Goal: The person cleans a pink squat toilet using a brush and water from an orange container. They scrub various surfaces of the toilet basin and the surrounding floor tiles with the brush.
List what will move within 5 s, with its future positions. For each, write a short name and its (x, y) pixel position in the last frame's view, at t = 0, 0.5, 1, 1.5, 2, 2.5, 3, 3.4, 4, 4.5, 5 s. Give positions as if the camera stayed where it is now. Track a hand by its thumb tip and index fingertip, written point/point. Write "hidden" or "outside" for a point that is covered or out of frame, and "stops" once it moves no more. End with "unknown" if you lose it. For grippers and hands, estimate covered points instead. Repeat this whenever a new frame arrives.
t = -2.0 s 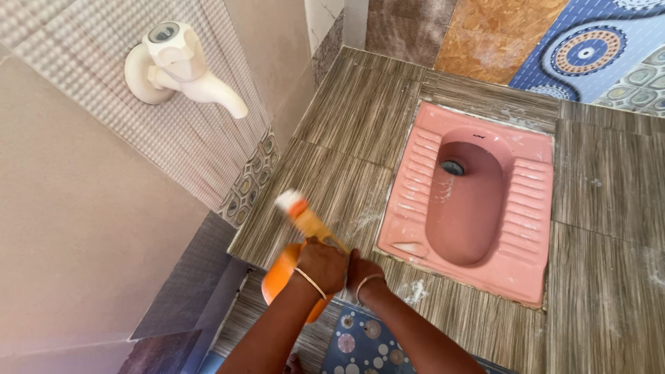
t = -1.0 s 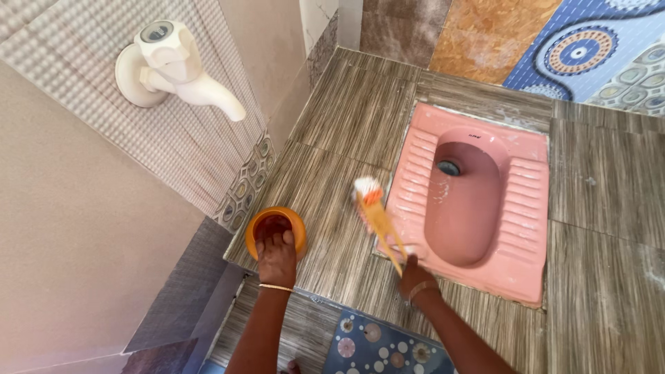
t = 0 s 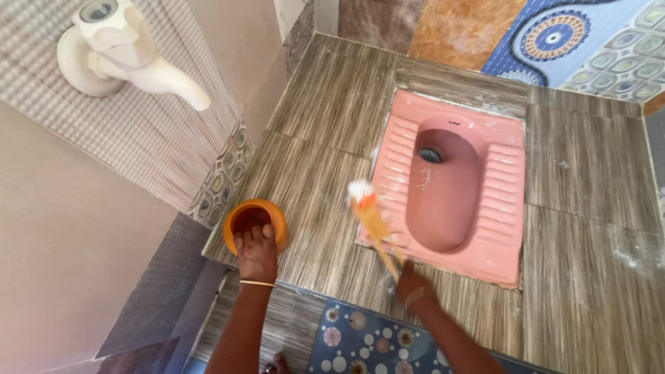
long orange scrub brush: (392, 262) (394, 278) (414, 276) (398, 289) (412, 291) (398, 291) (395, 287) (396, 291) (395, 288) (410, 293) (493, 327)
left hand: (266, 238)/(265, 233) (265, 239)/(264, 235) (265, 241)/(265, 236) (285, 249)/(273, 231) (384, 319)/(394, 324) (383, 322)/(391, 333) (377, 325)/(387, 336) (384, 329)/(392, 339) (382, 331)/(397, 348) (402, 337)/(411, 346) (469, 360)/outside
right hand: (402, 276)/(414, 252) (406, 295)/(413, 283) (412, 306)/(425, 286) (403, 313)/(415, 300) (398, 284)/(409, 301) (382, 290)/(398, 300) (380, 289)/(399, 298) (382, 290)/(403, 299) (381, 293)/(396, 305) (397, 299)/(420, 305) (475, 323)/(490, 338)

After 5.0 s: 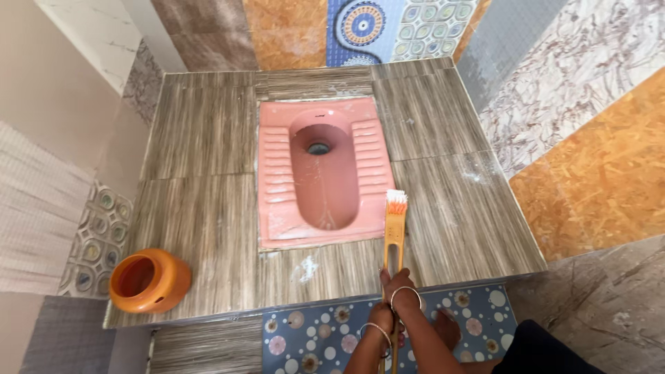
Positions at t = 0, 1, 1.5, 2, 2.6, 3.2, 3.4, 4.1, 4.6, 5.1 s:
long orange scrub brush: (394, 268) (390, 260) (392, 263) (374, 252) (493, 220) (484, 217) (485, 220) (482, 221) (483, 223) (493, 209)
round orange water pot: (150, 280) (150, 280) (150, 280) (150, 280) (150, 280) (133, 267) (142, 265) (410, 264) (394, 236) (345, 254)
left hand: (385, 303)/(395, 312) (388, 298)/(399, 306) (390, 300)/(399, 306) (377, 280)/(388, 283) (482, 288)/(487, 288) (193, 244)/(158, 237) (188, 254)/(161, 246) (430, 241)/(416, 242) (400, 269)/(398, 241) (432, 276)/(417, 261)
right hand: (378, 271)/(396, 278) (381, 268)/(401, 268) (380, 269)/(396, 275) (366, 252)/(383, 250) (482, 213)/(505, 215) (472, 213)/(499, 197) (473, 211)/(492, 192) (431, 224)/(430, 225) (479, 221)/(504, 201) (486, 208)/(511, 195)

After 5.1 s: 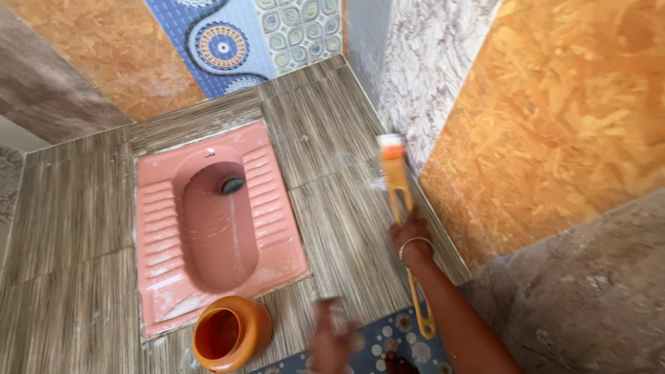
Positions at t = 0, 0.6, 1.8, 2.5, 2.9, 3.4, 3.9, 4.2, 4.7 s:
long orange scrub brush: (406, 222) (398, 218) (388, 215) (417, 215) (406, 208) (376, 227) (336, 217) (348, 246) (343, 240)
left hand: (347, 323)/(333, 306) (393, 270)/(411, 281) (387, 267)/(410, 275) (415, 266)/(437, 285) (411, 255)/(431, 269) (362, 311)/(357, 291) (343, 328)/(323, 298) (343, 331)/(327, 297) (346, 339)/(331, 302)
right hand: (393, 227)/(417, 205) (382, 218)/(408, 202) (372, 221)/(397, 197) (409, 215)/(422, 200) (397, 210)/(415, 199) (391, 258)/(399, 228) (351, 246)/(354, 218) (362, 261)/(364, 245) (359, 265)/(357, 238)

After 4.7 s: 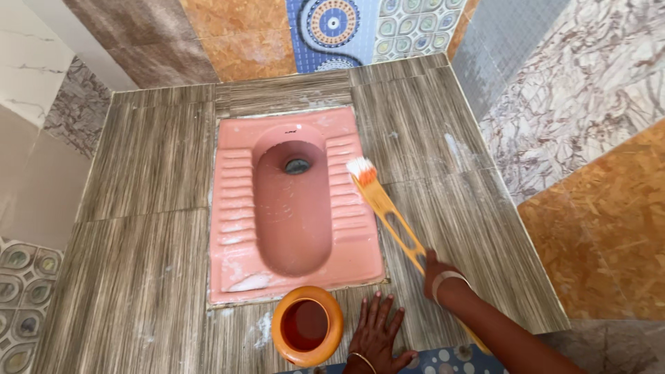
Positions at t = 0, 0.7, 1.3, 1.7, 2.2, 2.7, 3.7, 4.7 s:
long orange scrub brush: (412, 245) (416, 256) (381, 236) (384, 191) (386, 249) (402, 258) (394, 217) (392, 220)
right hand: (431, 278)/(432, 248) (434, 283)/(436, 251) (394, 253)/(401, 239) (393, 200)/(402, 203) (401, 275)/(408, 254) (417, 284)/(417, 256) (408, 234)/(413, 226) (411, 243)/(415, 227)

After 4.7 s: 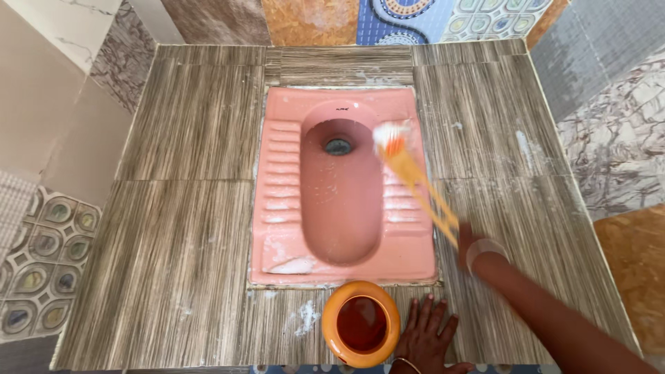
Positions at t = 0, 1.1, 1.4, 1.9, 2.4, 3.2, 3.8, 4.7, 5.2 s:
long orange scrub brush: (444, 216) (472, 186) (476, 228) (479, 179) (471, 166) (499, 177) (524, 199) (565, 237) (524, 196)
round orange water pot: (361, 323) (361, 323) (357, 319) (428, 192) (426, 178) stops
left hand: (470, 368)/(454, 316) (455, 347)/(441, 323) (391, 338)/(377, 313) (432, 227)/(438, 187) (432, 204)/(434, 186) (428, 197)/(431, 188) (426, 198)/(429, 185) (437, 200)/(431, 184) (426, 196)/(429, 183)
right hand: (463, 243)/(468, 226) (485, 215)/(491, 202) (495, 249)/(500, 232) (487, 205)/(500, 193) (485, 179)/(484, 195) (487, 221)/(495, 202) unknown

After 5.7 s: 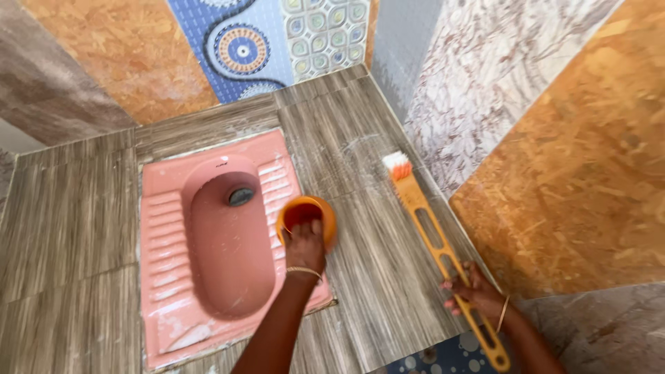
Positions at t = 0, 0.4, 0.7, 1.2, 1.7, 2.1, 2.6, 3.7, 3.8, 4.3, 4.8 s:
long orange scrub brush: (443, 253) (445, 226) (452, 256) (466, 257) (430, 188) (455, 234) (431, 228) (397, 171) (399, 170) (421, 184) (418, 245)
round orange water pot: (306, 224) (376, 246) (397, 274) (401, 219) (341, 245) (337, 245) (338, 247) (341, 247) (343, 247) (341, 242) (337, 219)
left hand: (316, 238)/(315, 226) (385, 273)/(389, 245) (432, 266)/(430, 263) (415, 252)/(417, 219) (355, 276)/(352, 243) (354, 278)/(351, 245) (351, 274)/(352, 246) (351, 276)/(354, 250) (355, 275)/(356, 251) (355, 273)/(354, 246) (350, 241)/(351, 220)
right hand: (444, 278)/(460, 264) (444, 249)/(448, 242) (457, 290)/(468, 283) (471, 285)/(486, 256) (433, 211)/(447, 188) (445, 250)/(458, 226) (432, 245)/(444, 218) (389, 176)/(405, 151) (391, 182)/(406, 157) (420, 206)/(435, 181) (423, 260)/(431, 228)

